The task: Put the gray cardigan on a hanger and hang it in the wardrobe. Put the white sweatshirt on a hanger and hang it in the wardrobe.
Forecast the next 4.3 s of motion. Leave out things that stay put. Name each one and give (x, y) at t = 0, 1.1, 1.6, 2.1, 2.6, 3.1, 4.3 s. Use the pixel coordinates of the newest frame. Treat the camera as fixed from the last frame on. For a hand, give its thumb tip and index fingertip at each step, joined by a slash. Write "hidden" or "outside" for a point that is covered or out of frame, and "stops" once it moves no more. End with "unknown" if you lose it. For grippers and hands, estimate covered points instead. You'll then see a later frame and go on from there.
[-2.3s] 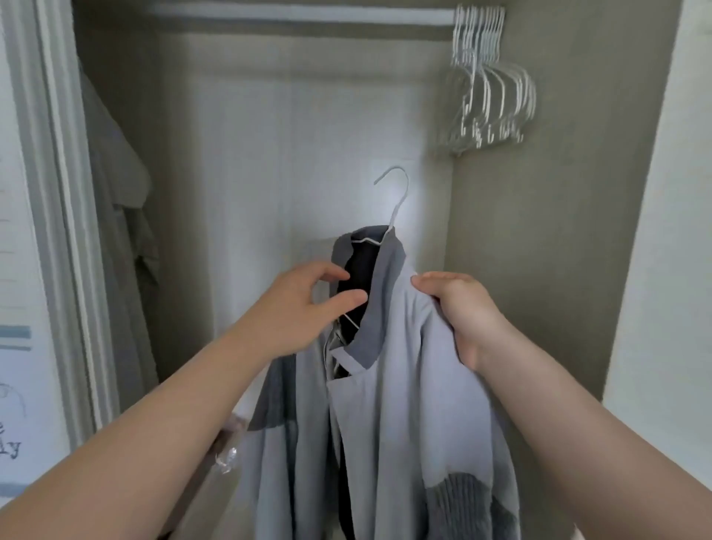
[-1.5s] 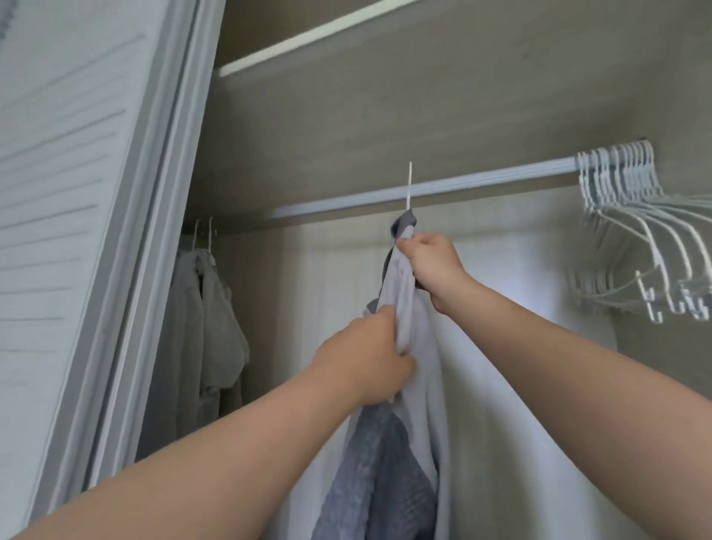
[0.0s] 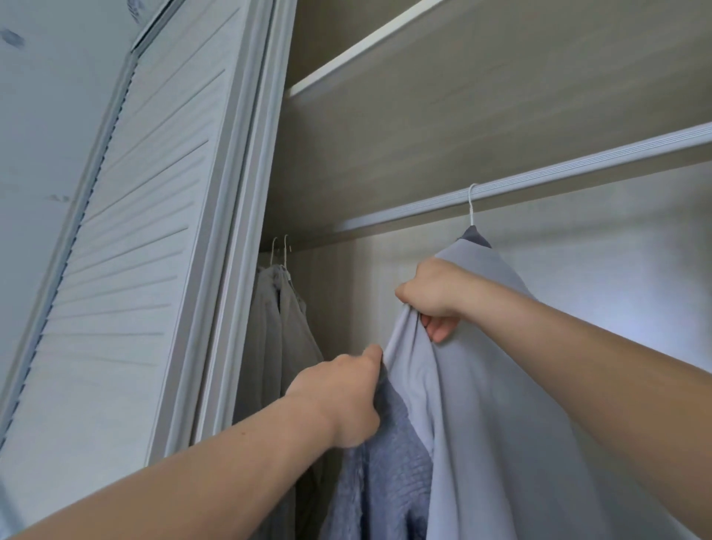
gray cardigan: (467, 406) (304, 409) (318, 458) (318, 458) hidden hidden hidden
white wire hanger: (472, 220) (314, 254) (315, 252) (315, 252) hidden hidden hidden
left hand: (364, 400)/(369, 374) (284, 385)/(303, 350) (304, 420)/(286, 404) unknown
right hand: (407, 292)/(420, 316) (314, 309)/(315, 310) (305, 320)/(305, 294) unknown

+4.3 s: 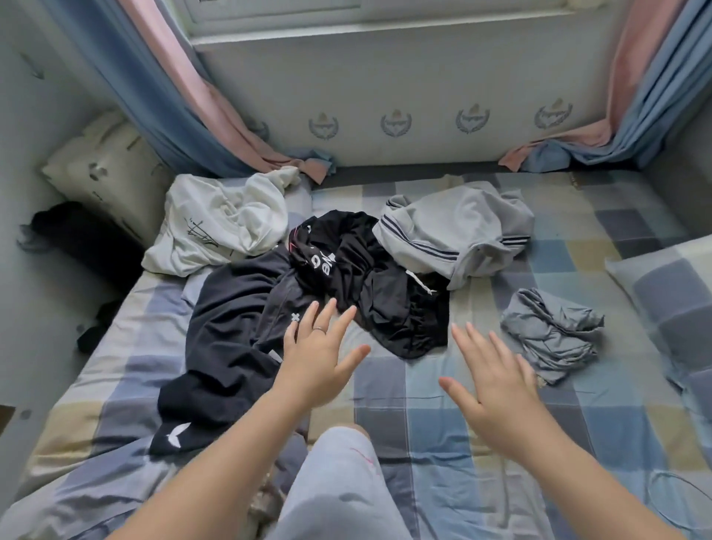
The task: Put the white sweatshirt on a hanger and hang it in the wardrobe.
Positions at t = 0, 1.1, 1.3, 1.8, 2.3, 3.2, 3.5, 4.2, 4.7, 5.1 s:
white sweatshirt: (220, 220) (224, 224) (226, 226) (241, 235) (340, 303) (392, 354) (391, 353) (414, 348) (495, 424) (546, 471)
left hand: (364, 341)/(352, 303) (206, 268)/(200, 256) (203, 265)/(205, 267) (254, 261)/(256, 269) (356, 342)/(352, 352) (344, 398)/(354, 381) (339, 380)/(348, 380) (400, 353)/(384, 358) (505, 402)/(500, 415) (527, 402)/(528, 424)
right hand: (445, 371)/(457, 319) (246, 255)/(239, 246) (252, 248)/(250, 251) (299, 249)/(301, 255) (421, 342)/(417, 348) (358, 414)/(373, 395) (353, 412)/(370, 401) (424, 391)/(418, 400) (510, 483)/(518, 477) outside/(587, 525)

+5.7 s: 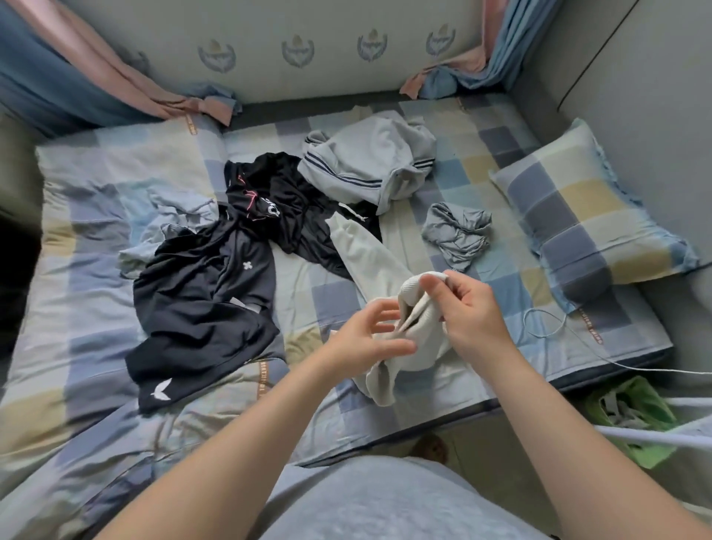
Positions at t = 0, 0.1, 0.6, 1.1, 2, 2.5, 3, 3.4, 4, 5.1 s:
white sweatshirt: (406, 323) (399, 329) (377, 296) (360, 347) (339, 345) (366, 374) (390, 373) (336, 370) (360, 332) (365, 358)
left hand: (414, 346)/(407, 313) (401, 346)/(395, 320) (357, 311)/(361, 307) (295, 222)/(309, 238) (225, 96)/(247, 110) (396, 285)/(391, 295) (389, 295)/(379, 328) (343, 179)/(346, 197) (277, 146)/(294, 167) (392, 196)/(409, 219)
right hand: (423, 273)/(420, 299) (413, 265)/(409, 297) (448, 150)/(409, 211) (482, 191)/(453, 241) (451, 315)/(444, 319) (432, 255)/(424, 267) (485, 209)/(472, 200) (399, 295)/(401, 283) (421, 288)/(440, 319) (394, 313)/(401, 278)

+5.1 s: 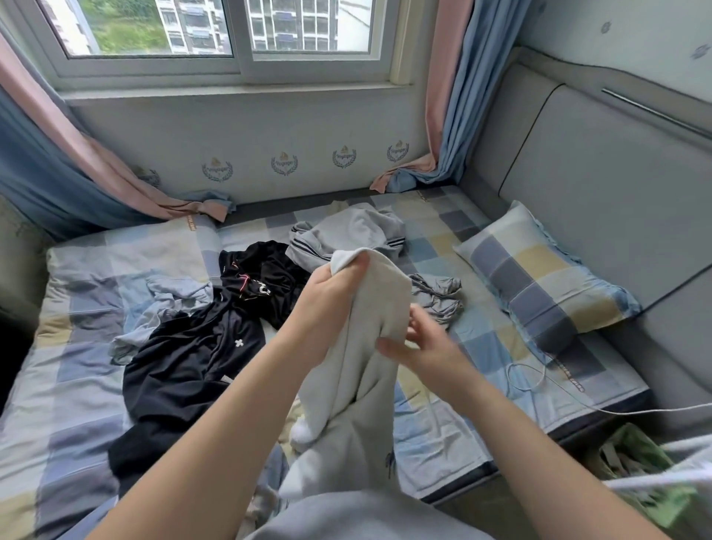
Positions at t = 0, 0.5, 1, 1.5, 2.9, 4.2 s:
white sweatshirt: (356, 379) (350, 363) (419, 385) (351, 385) (383, 391) (391, 406)
left hand: (364, 252)/(378, 267) (326, 239)/(339, 240) (413, 398)/(410, 367) (354, 316)/(355, 318) (394, 371)/(377, 350) (388, 387)/(377, 348)
right hand: (375, 343)/(379, 317) (402, 370)/(397, 380) (436, 279)/(422, 297) (433, 299)/(426, 285) (414, 306)/(402, 313) (404, 307)/(397, 325)

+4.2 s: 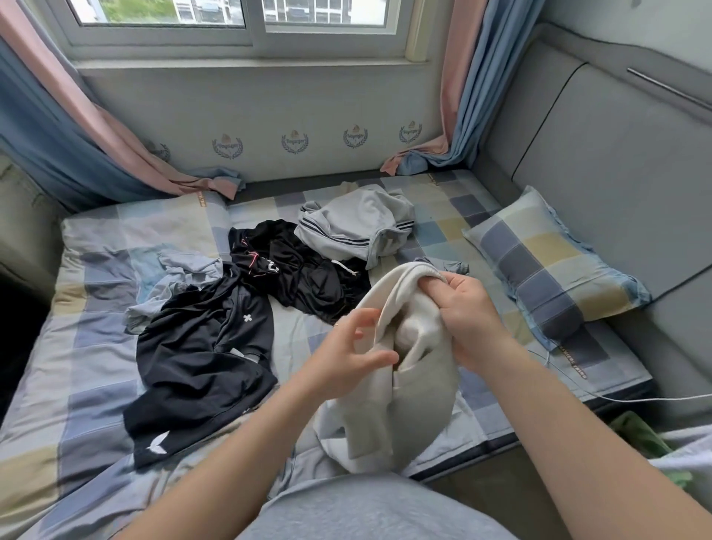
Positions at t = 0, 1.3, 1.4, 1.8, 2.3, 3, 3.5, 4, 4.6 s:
white sweatshirt: (398, 373) (392, 383) (403, 392) (462, 452) outside hidden hidden hidden hidden
left hand: (396, 355)/(387, 319) (353, 325)/(348, 318) (355, 326)/(353, 327) (413, 391)/(427, 395) outside unknown
right hand: (416, 278)/(408, 294) (458, 317)/(442, 331) (467, 332)/(460, 352) (531, 420)/(543, 439) outside unknown

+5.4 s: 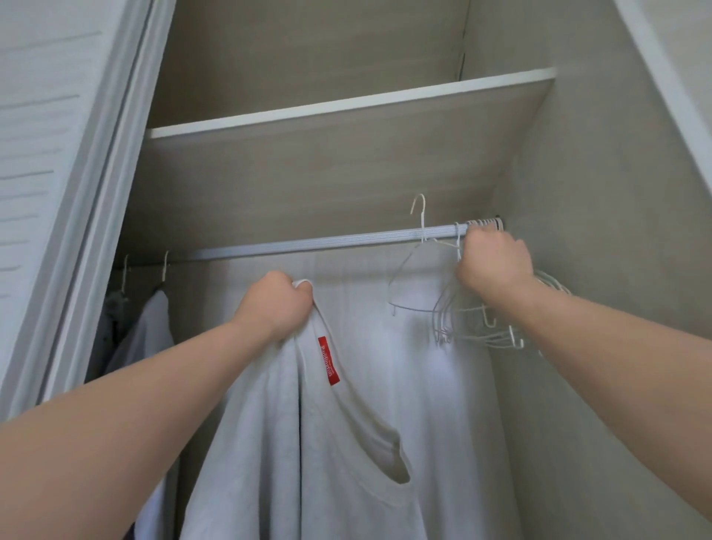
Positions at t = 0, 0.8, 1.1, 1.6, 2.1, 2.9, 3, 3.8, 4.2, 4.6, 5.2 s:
white sweatshirt: (300, 445) (102, 486) hidden hidden hidden hidden hidden hidden hidden hidden hidden
white wire hanger: (445, 276) (347, 278) (349, 278) hidden hidden hidden hidden hidden hidden hidden hidden
left hand: (296, 281)/(290, 304) (107, 71)/(101, 133) unknown
right hand: (472, 255)/(474, 241) (386, 169)/(404, 185) (396, 50)/(378, 28) unknown

